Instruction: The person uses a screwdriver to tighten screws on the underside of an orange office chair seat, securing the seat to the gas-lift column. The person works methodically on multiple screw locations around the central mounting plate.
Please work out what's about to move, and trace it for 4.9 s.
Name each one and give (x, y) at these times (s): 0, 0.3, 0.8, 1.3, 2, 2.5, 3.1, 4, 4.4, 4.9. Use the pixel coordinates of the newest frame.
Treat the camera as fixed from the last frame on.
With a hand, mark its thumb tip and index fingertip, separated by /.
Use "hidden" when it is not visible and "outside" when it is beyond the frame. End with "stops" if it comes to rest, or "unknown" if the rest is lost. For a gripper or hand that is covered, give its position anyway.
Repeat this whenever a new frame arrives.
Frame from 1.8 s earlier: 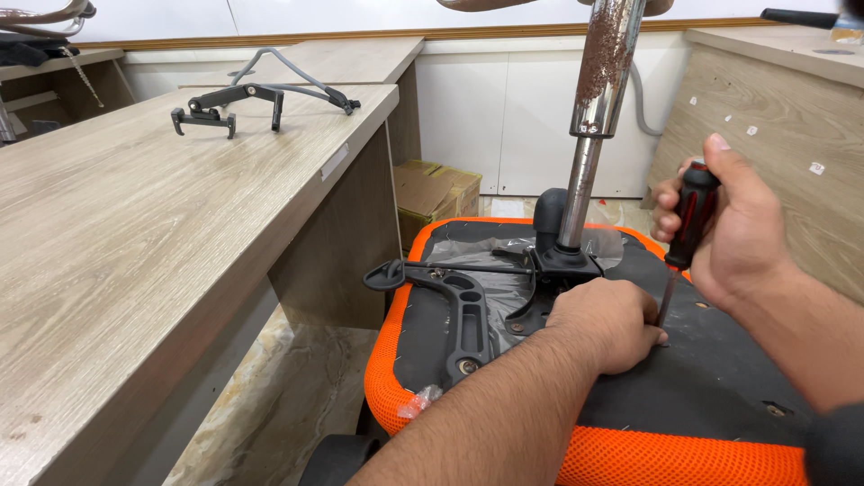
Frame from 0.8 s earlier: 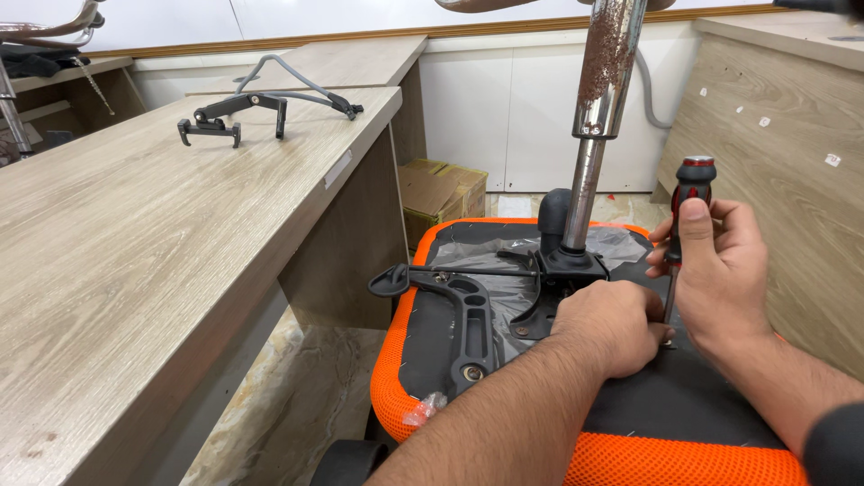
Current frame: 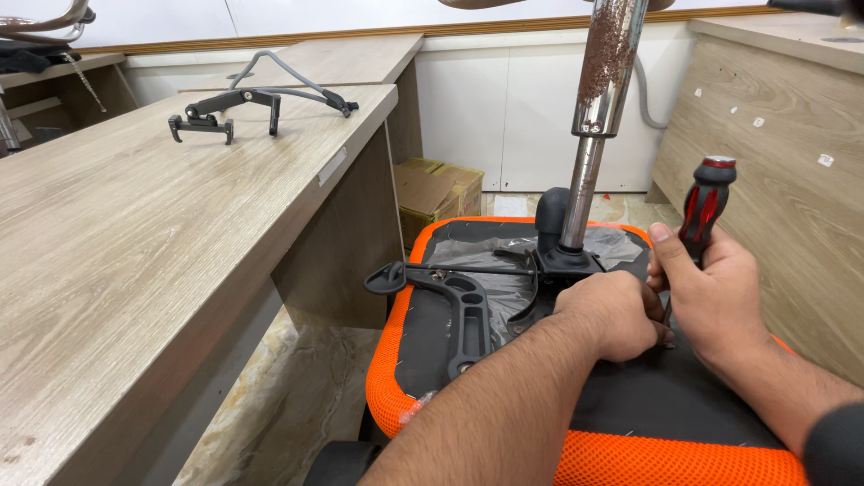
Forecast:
left hand: (669, 346)/(659, 329) (669, 345)/(654, 330) (670, 345)/(652, 332) (672, 340)/(653, 328) (675, 334)/(654, 322) (678, 333)/(650, 326) (670, 340)/(655, 325) (684, 327)/(657, 320) (678, 327)/(654, 316) (676, 325)/(652, 314)
right hand: (659, 232)/(661, 249) (659, 234)/(660, 246) (673, 228)/(691, 224) (673, 230)/(671, 236) (664, 233)/(663, 246) stops

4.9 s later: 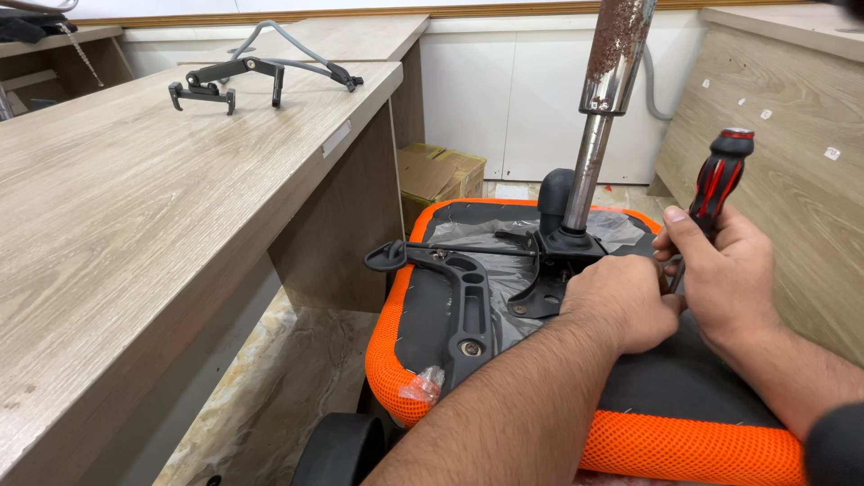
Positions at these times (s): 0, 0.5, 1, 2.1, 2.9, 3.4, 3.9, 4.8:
black and red screwdriver: (709, 204) (709, 203) (701, 204) (716, 203) (731, 205) (703, 199) (712, 200) (710, 197)
left hand: (682, 308)/(657, 298) (683, 306)/(666, 297) (678, 312)/(665, 297) (675, 317)/(656, 305) (677, 319)/(655, 308) (670, 326)/(650, 314) (678, 316)/(655, 309) (678, 313)/(659, 303)
right hand: (676, 214)/(672, 226) (682, 208)/(671, 226) (709, 201)/(687, 210) (688, 203)/(721, 195) (695, 199)/(725, 197) (707, 195)/(709, 196) (725, 193)/(700, 202) (707, 196)/(706, 189)

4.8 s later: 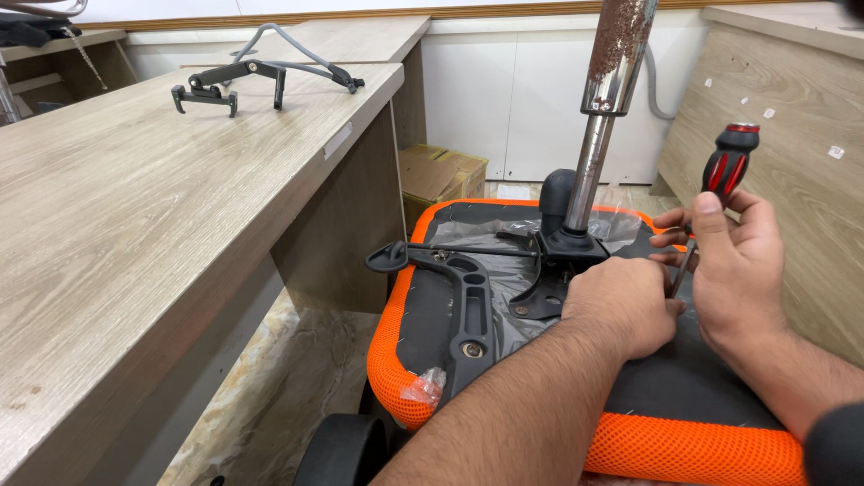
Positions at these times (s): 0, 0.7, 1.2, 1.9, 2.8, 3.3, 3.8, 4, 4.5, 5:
left hand: (681, 313)/(661, 304) (683, 307)/(663, 292) (686, 302)/(660, 291) (687, 298)/(662, 283) (687, 297)/(664, 286) (684, 301)/(661, 295) stops
right hand: (709, 196)/(708, 189) (723, 197)/(701, 200) (706, 197)/(715, 195) (701, 197)/(712, 193) (730, 195)/(699, 201) (692, 204)/(717, 200) (718, 199)/(702, 199) (699, 201)/(713, 196) (724, 196)/(703, 198) (700, 198)/(717, 195)

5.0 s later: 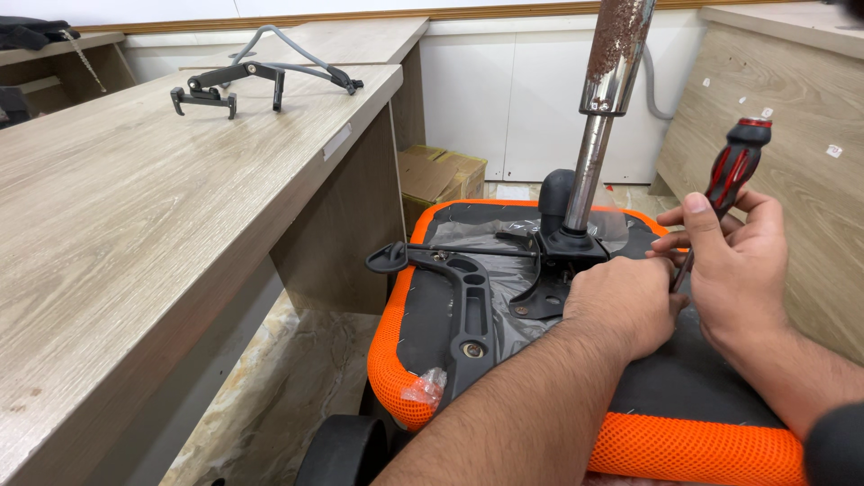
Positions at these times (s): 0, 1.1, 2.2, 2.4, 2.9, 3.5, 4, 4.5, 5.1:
right hand: (700, 196)/(716, 194) (700, 199)/(710, 197) (716, 196)/(691, 205) (697, 202)/(690, 209) (689, 203)/(683, 211) (712, 197)/(687, 206) (720, 195)/(713, 195) (723, 195)/(719, 194) (730, 192)/(712, 196)

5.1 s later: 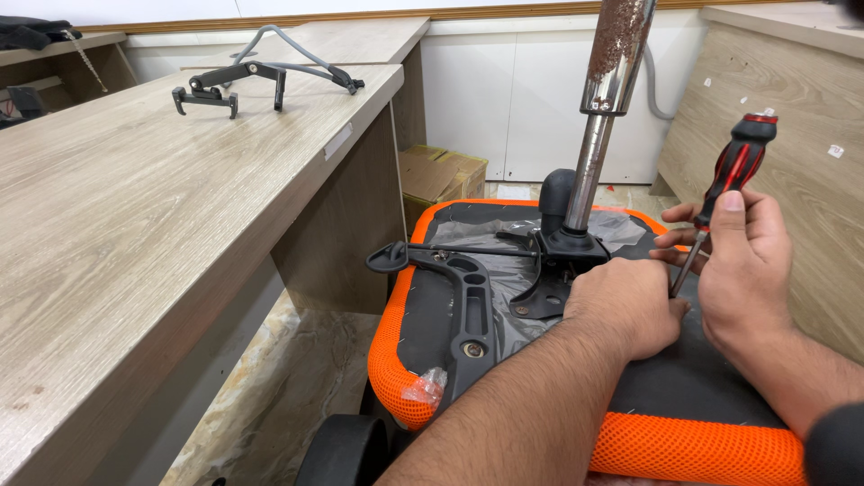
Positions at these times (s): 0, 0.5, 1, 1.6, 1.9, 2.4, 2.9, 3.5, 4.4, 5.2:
black and red screwdriver: (721, 192) (725, 191) (728, 195) (726, 193) (715, 197) (699, 197) (692, 195) (708, 195) (693, 191) (697, 191)
left hand: (685, 313)/(656, 306) (675, 316)/(657, 304) (678, 305)/(662, 294) (654, 267)/(633, 268) (618, 287)/(613, 258) (627, 309)/(609, 294) (667, 328)/(656, 310) (679, 322)/(659, 312) (683, 310)/(666, 306) (685, 315)/(660, 312)
right hand: (730, 192)/(713, 196) (736, 196)/(716, 203) (676, 216)/(691, 212) (710, 199)/(700, 209) (694, 202)/(681, 218) (723, 199)/(683, 209) (710, 196)/(674, 212) (716, 192)/(687, 213) (713, 190)/(670, 205) (695, 199)/(684, 208)

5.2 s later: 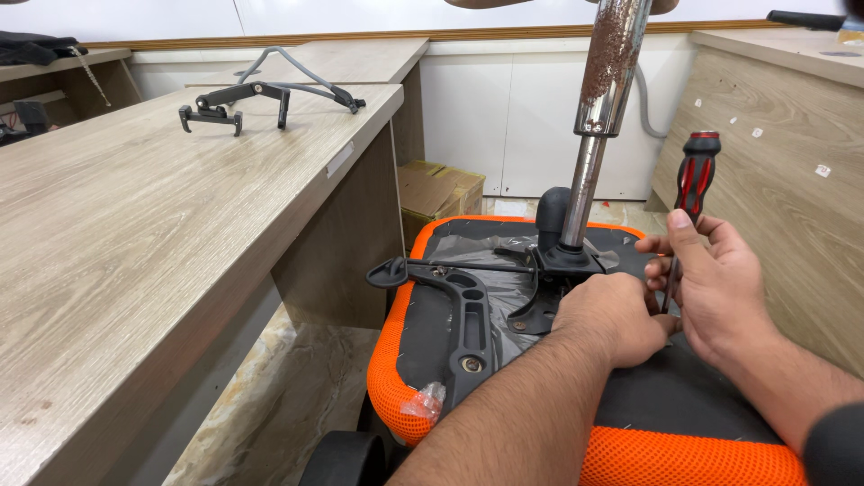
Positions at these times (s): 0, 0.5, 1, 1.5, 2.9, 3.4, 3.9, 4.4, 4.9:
left hand: (677, 331)/(653, 327) (671, 333)/(661, 327) (665, 340)/(656, 330) (666, 342)/(652, 330) (662, 341)/(640, 332) (657, 344)/(644, 336) (661, 340)/(649, 334) (666, 343)/(643, 332) (675, 329)/(659, 319)
right hand: (685, 217)/(674, 226) (697, 213)/(666, 225) (692, 213)/(659, 220) (675, 219)/(671, 223) (713, 211)/(663, 220) (685, 217)/(666, 220) (697, 215)/(673, 231) (705, 213)/(675, 230) (716, 208)/(671, 223)

